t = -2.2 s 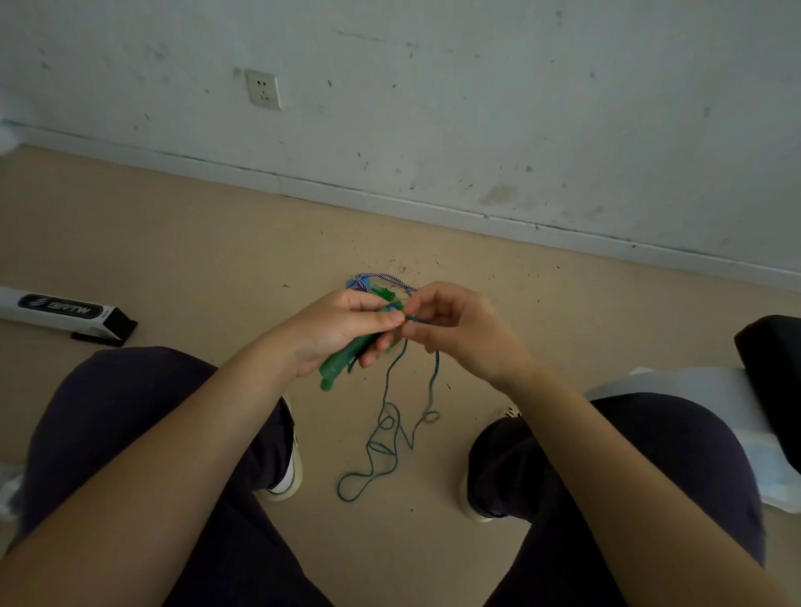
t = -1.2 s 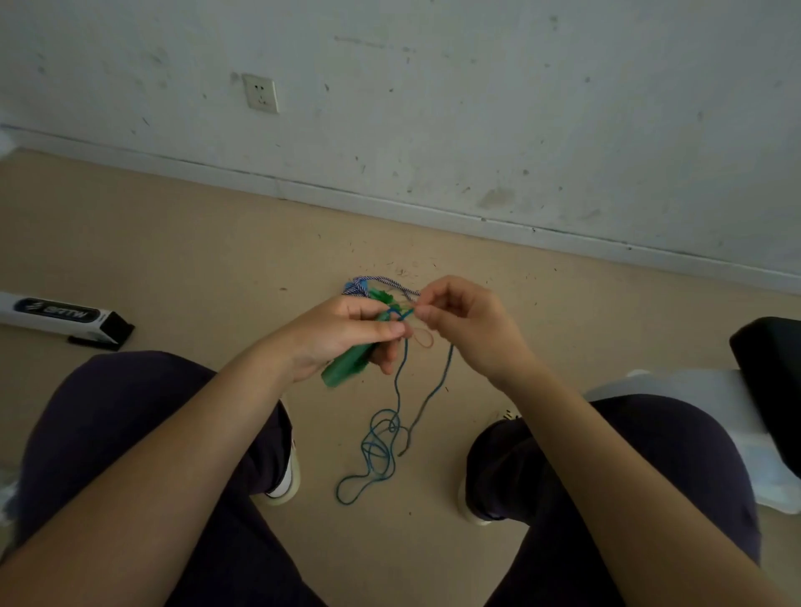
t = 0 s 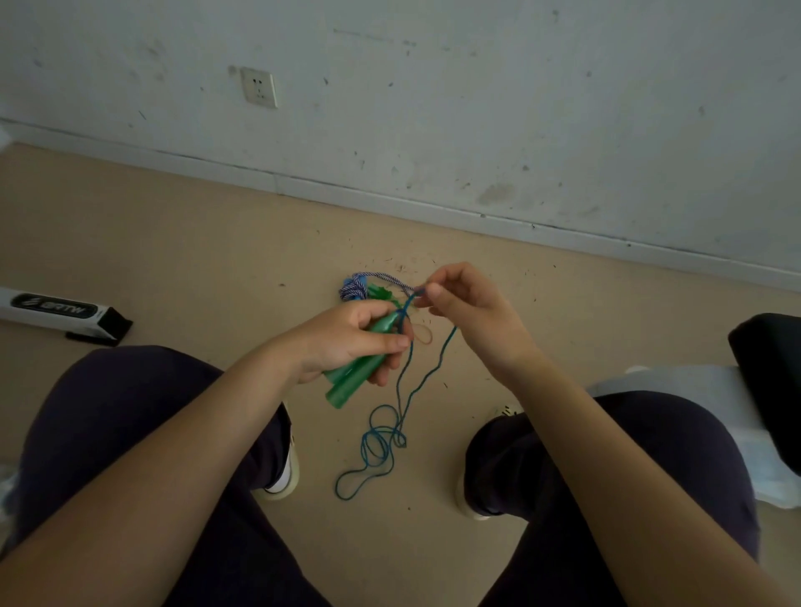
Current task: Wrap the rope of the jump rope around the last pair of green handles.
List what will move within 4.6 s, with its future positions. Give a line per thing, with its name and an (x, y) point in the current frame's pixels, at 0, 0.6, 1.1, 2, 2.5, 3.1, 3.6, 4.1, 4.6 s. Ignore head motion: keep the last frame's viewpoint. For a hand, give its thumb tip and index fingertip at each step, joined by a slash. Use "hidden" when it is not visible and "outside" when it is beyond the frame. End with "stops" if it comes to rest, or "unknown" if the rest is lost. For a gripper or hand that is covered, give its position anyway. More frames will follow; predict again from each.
jump rope with green handles and blue cord: (367, 360) (386, 339) (389, 326) (393, 325) (354, 283) (406, 372) (410, 337) stops
left hand: (408, 343)/(411, 339) (399, 357)/(402, 358) (401, 344)/(393, 352) (404, 352)/(390, 357) (372, 298)/(365, 309) (437, 347)/(403, 387) (413, 339)/(413, 338) (405, 339)/(416, 330) (414, 347)/(418, 347)
right hand: (428, 290)/(428, 286) (422, 316)/(426, 313) (434, 295)/(438, 302) (425, 305)/(432, 313) (432, 320)/(437, 317) (402, 339)/(402, 333) (408, 323)/(394, 312) (410, 313)/(401, 312) (406, 319)/(400, 316)

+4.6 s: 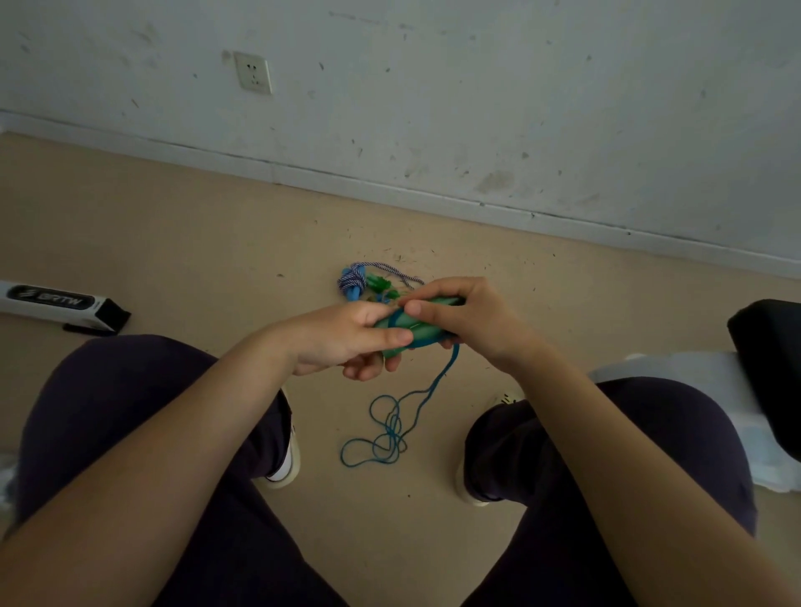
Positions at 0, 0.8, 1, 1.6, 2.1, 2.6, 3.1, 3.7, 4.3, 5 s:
jump rope with green handles and blue cord: (414, 325) (399, 275) (391, 271) (419, 331) (423, 338) (410, 309) (412, 313) (420, 317) (397, 270) (405, 273)
left hand: (414, 335)/(418, 335) (397, 289)/(399, 277) (384, 279)/(383, 278) (409, 333)/(410, 338) (408, 346)/(415, 344) (400, 315)/(408, 313) (414, 322)/(406, 332) (416, 325)/(425, 313) (392, 279)/(395, 277) (399, 291)/(409, 279)
right hand: (406, 306)/(400, 304) (404, 291)/(407, 325) (402, 305)/(395, 313) (413, 289)/(412, 299) (405, 305)/(421, 303) (410, 305)/(413, 307) (411, 298)/(417, 313) (416, 300)/(424, 313) (411, 293)/(405, 304) (409, 271)/(428, 314)

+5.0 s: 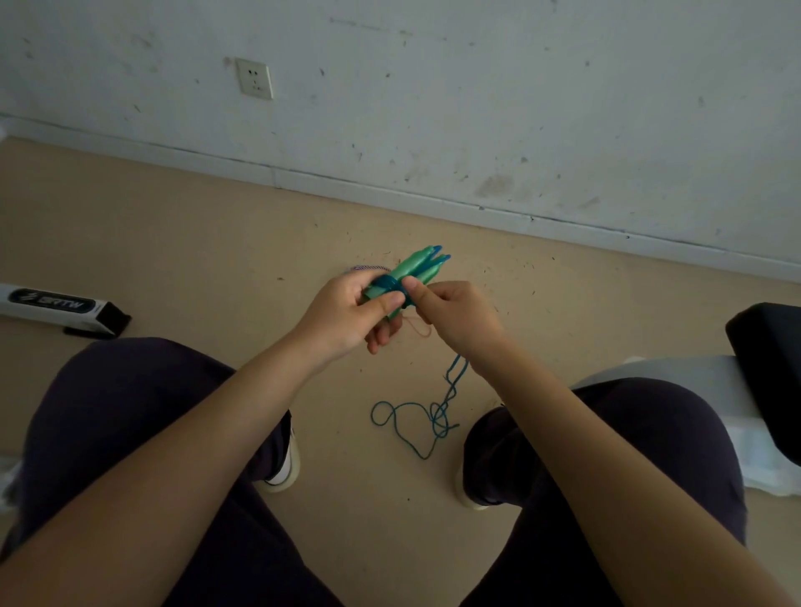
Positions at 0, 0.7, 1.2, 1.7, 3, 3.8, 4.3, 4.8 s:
jump rope with green handles and blue cord: (403, 277) (417, 335) (411, 334) (414, 338) (362, 262) (412, 319) (360, 250) (408, 332)
left hand: (397, 295)/(407, 283) (409, 345)/(418, 338) (419, 334)/(388, 351) (421, 354)/(398, 359) (362, 265)/(355, 293) (403, 327)/(391, 335) (360, 257)/(354, 280) (397, 342)/(384, 344)
right hand: (407, 275)/(425, 318) (408, 286)/(416, 309) (406, 282)/(417, 302) (407, 286)/(415, 306) (402, 296)/(409, 323) (415, 287)/(415, 301) (402, 304)/(399, 312) (409, 298)/(418, 300)

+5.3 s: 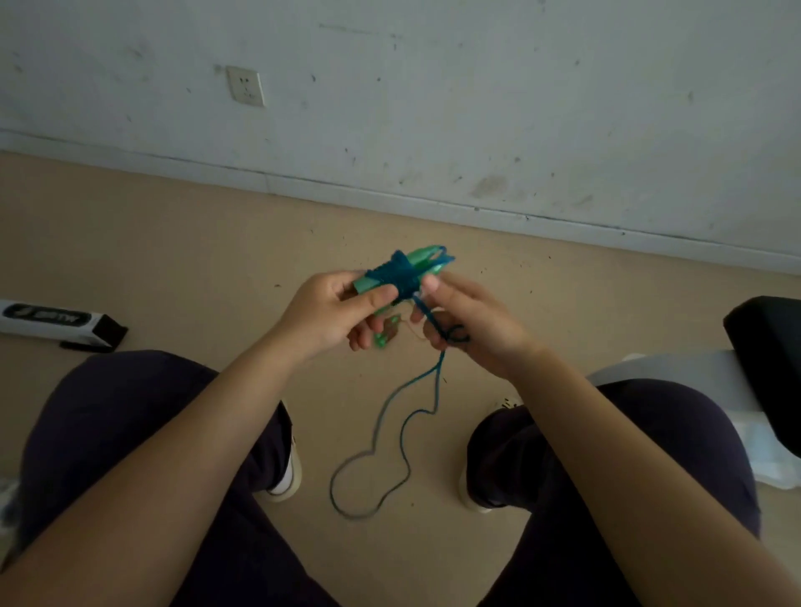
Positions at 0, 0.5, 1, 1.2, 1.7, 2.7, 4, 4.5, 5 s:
jump rope with green handles and blue cord: (400, 274) (356, 261) (364, 249) (362, 242) (402, 268) (415, 335) (363, 259) (397, 360) (402, 336)
left hand: (391, 290)/(384, 305) (354, 270)/(345, 296) (359, 258)/(371, 268) (356, 251)/(370, 264) (397, 284)/(395, 286) (402, 345)/(387, 347) (377, 267)/(373, 289) (399, 377)/(391, 379) (411, 344)/(416, 329)
right hand: (419, 280)/(405, 290) (411, 297)/(410, 303) (391, 331)/(393, 343) (388, 330)/(385, 342) (393, 318)/(379, 296) (411, 304)/(418, 314) (408, 293)/(403, 304) (403, 318)/(399, 322) (402, 305)/(401, 312)

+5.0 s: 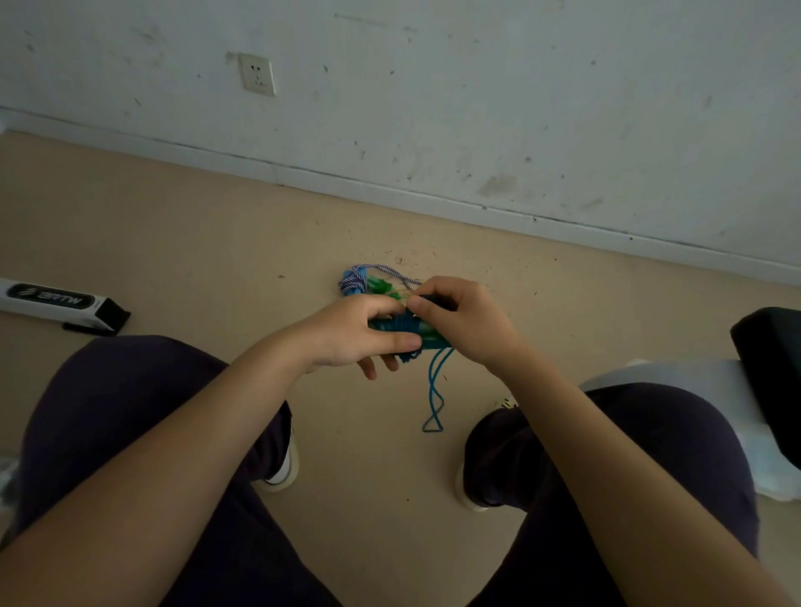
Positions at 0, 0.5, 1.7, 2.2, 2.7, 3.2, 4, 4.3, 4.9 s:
jump rope with green handles and blue cord: (408, 332) (397, 287) (399, 347) (390, 297) (357, 262) (352, 263) (357, 267) (352, 265) (365, 272)
left hand: (417, 340)/(422, 324) (404, 298)/(407, 271) (421, 351)/(410, 334) (408, 286)/(405, 271) (374, 264)/(358, 249) (370, 266)/(350, 249) (376, 272)/(357, 252) (369, 267)/(348, 249) (384, 279)/(364, 259)
right hand: (409, 300)/(408, 307) (419, 277)/(406, 292) (404, 323)/(435, 302) (423, 270)/(411, 294) (414, 301)/(415, 322) (429, 291)/(416, 292) (447, 277)/(447, 268) (455, 267)/(460, 276) (446, 268)/(435, 280)

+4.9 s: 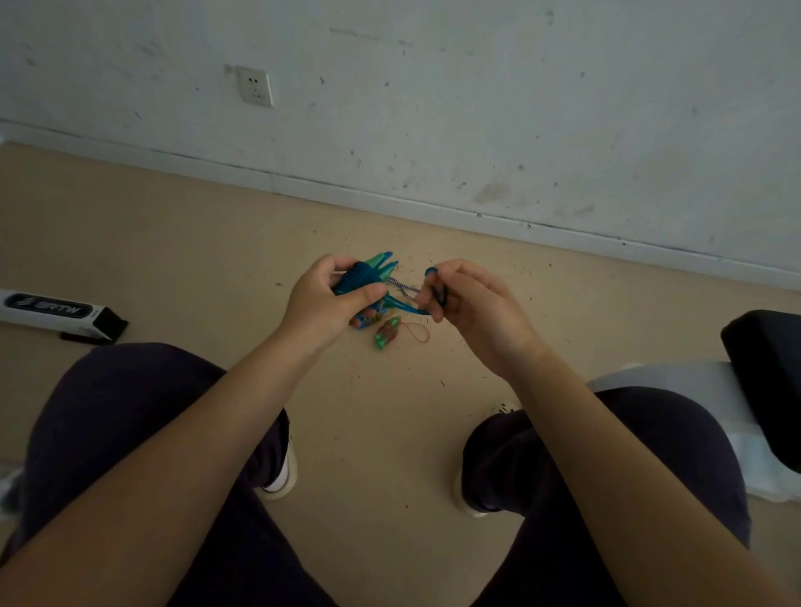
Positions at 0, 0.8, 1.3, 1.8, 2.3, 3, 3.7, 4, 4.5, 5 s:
jump rope with green handles and blue cord: (362, 279) (382, 298) (385, 299) (382, 298) (386, 297) (386, 294) (389, 301) (391, 301) (394, 307) (389, 318)
left hand: (380, 286)/(361, 267) (401, 303)/(389, 283) (403, 302)/(391, 282) (400, 297)/(388, 282) (402, 297)/(394, 284) (400, 292)/(393, 283) (408, 302)/(397, 283) (409, 298)/(399, 284) (404, 289)/(414, 294) (408, 316)/(409, 304)
right hand: (440, 275)/(429, 287) (418, 286)/(445, 307) (432, 277)/(431, 283) (423, 289)/(442, 279) (416, 298)/(428, 283) (415, 305)/(428, 288) (425, 290)/(437, 286) (427, 287)/(432, 274) (429, 280)/(438, 283) (419, 304)/(434, 284)

